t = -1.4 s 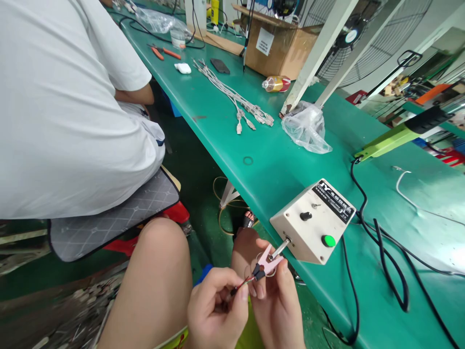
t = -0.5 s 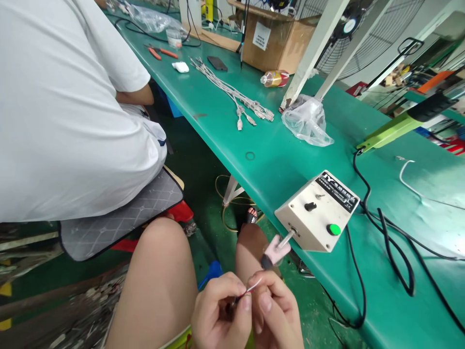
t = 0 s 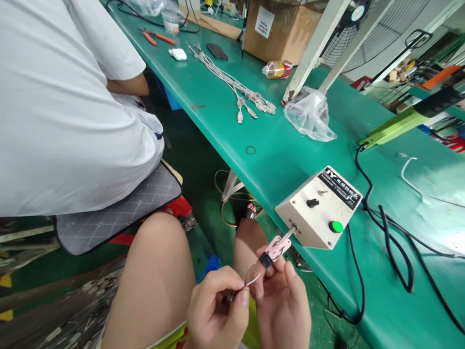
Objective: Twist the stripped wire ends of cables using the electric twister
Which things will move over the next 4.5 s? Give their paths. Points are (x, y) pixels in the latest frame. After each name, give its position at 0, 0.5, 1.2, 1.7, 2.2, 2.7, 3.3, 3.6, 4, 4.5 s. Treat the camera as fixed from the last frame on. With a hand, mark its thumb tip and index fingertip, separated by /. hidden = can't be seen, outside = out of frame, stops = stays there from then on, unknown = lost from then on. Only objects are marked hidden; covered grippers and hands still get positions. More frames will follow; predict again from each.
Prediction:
grey cable with stripped coloured wires: (237, 291) (238, 277) (242, 277) (248, 295) (252, 314) (248, 297) (237, 273) (239, 271) (242, 277) (249, 277)
left hand: (240, 286)/(243, 291) (241, 269)/(243, 278) (247, 268)/(249, 276) (245, 291)/(248, 298) (254, 305)/(256, 319) (251, 289)/(252, 303) (239, 265)/(241, 273) (243, 262)/(244, 271) (239, 272)/(246, 277) (246, 269)/(256, 273)
right hand: (284, 258)/(261, 263) (296, 242)/(269, 235) (296, 246)/(262, 241) (264, 291)/(255, 288) (262, 285)/(254, 290) (279, 264)/(257, 253) (290, 242)/(267, 235) (290, 241)/(265, 234) (288, 240)/(267, 234) (286, 242)/(267, 233)

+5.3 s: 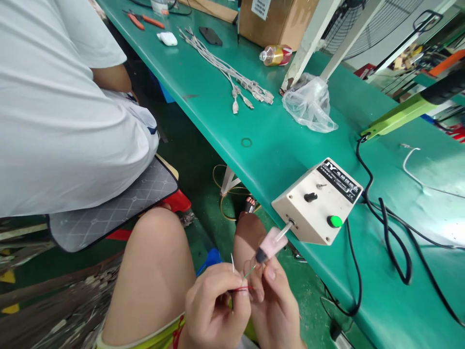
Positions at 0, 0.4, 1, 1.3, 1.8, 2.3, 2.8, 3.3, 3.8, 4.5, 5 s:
grey cable with stripped coloured wires: (238, 287) (238, 302) (236, 293) (232, 282) (242, 276) (237, 285) (239, 299) (239, 291) (243, 279) (242, 287) (243, 303)
left hand: (232, 281)/(242, 285) (238, 293)/(246, 303) (236, 284)/(242, 296) (229, 277)/(236, 278) (239, 271)/(245, 272) (233, 280)/(240, 278) (232, 291)/(242, 298) (236, 280)/(244, 288) (241, 272)/(247, 274) (240, 277)/(247, 284) (240, 294)/(251, 304)
right hand: (267, 263)/(258, 271) (253, 287)/(248, 290) (277, 265)/(259, 242) (285, 237)/(268, 231) (286, 235)/(273, 235) (267, 267)/(259, 267) (251, 286)/(246, 286) (286, 235)/(263, 225) (285, 231)/(270, 233) (273, 256)/(271, 278) (253, 293)/(251, 291)

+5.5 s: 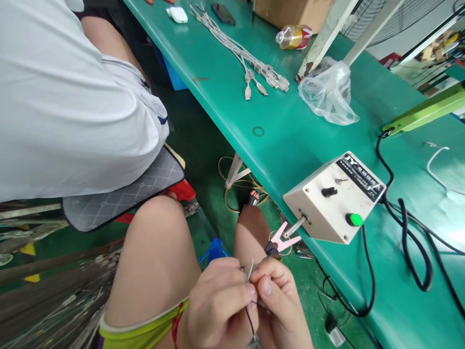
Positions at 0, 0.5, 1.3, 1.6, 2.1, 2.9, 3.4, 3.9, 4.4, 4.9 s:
grey cable with stripped coloured wires: (250, 296) (250, 278) (253, 269) (254, 269) (253, 272) (257, 289) (240, 276) (248, 269) (250, 268) (245, 279)
left hand: (247, 289)/(258, 297) (252, 272)/(259, 277) (252, 262)/(260, 266) (253, 260)/(262, 266) (256, 264)/(263, 270) (260, 311)/(268, 307) (245, 269)/(251, 272) (250, 257)/(257, 262) (251, 255)/(263, 261) (246, 267)/(256, 271)
right hand: (263, 283)/(255, 279) (299, 234)/(271, 224) (298, 235)/(274, 222) (292, 239)/(269, 233) (283, 246)/(275, 257) (261, 275)/(256, 277) (300, 237)/(272, 220) (296, 229)/(275, 221) (297, 237)/(266, 222) (291, 253)/(268, 232)

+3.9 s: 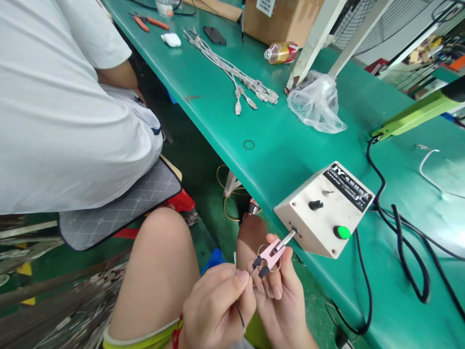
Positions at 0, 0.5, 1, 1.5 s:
grey cable with stripped coloured wires: (238, 289) (241, 287) (235, 300) (234, 295)
left hand: (241, 276)/(247, 280) (242, 272)/(253, 280) (237, 287)/(246, 291) (236, 282)/(244, 289)
right hand: (287, 243)/(267, 235) (288, 251)/(258, 237) (283, 269)/(260, 246) (283, 243)/(262, 236)

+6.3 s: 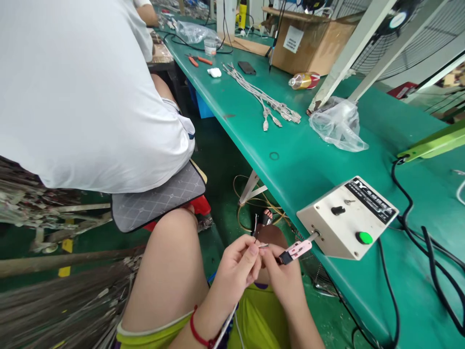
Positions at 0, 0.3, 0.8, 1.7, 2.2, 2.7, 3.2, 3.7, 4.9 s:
grey cable with stripped coloured wires: (254, 248) (259, 253) (256, 259) (260, 274) (263, 271) (260, 282) (266, 291) (258, 287) (254, 265)
left hand: (258, 243)/(259, 256) (262, 251)/(263, 260) (262, 259)/(262, 265) (264, 274)/(265, 275) (268, 272)/(270, 272) (265, 283)/(267, 279) (267, 294)/(269, 292) (265, 286)/(265, 289) (258, 265)/(261, 266)
right hand: (259, 244)/(262, 264) (266, 254)/(263, 253) (277, 258)/(270, 250) (309, 239)/(286, 235) (313, 247)/(280, 238) (278, 283)/(273, 279) (276, 283)/(272, 285) (291, 274)/(275, 272) (308, 246)/(285, 236)

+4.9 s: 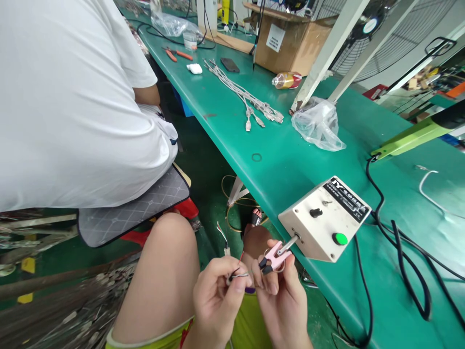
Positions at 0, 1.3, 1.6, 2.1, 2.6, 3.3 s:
grey cable with stripped coloured wires: (234, 276) (244, 282) (244, 279) (238, 296) (245, 313) (244, 305)
left hand: (238, 276)/(241, 277) (249, 277)/(253, 285) (251, 277)/(254, 283) (239, 294)/(243, 289) (247, 316)/(252, 314) (245, 296)/(248, 305)
right hand: (289, 251)/(267, 241) (287, 251)/(269, 242) (288, 255)/(264, 239) (264, 286)/(254, 288) (257, 300)/(252, 306) (292, 255)/(265, 245)

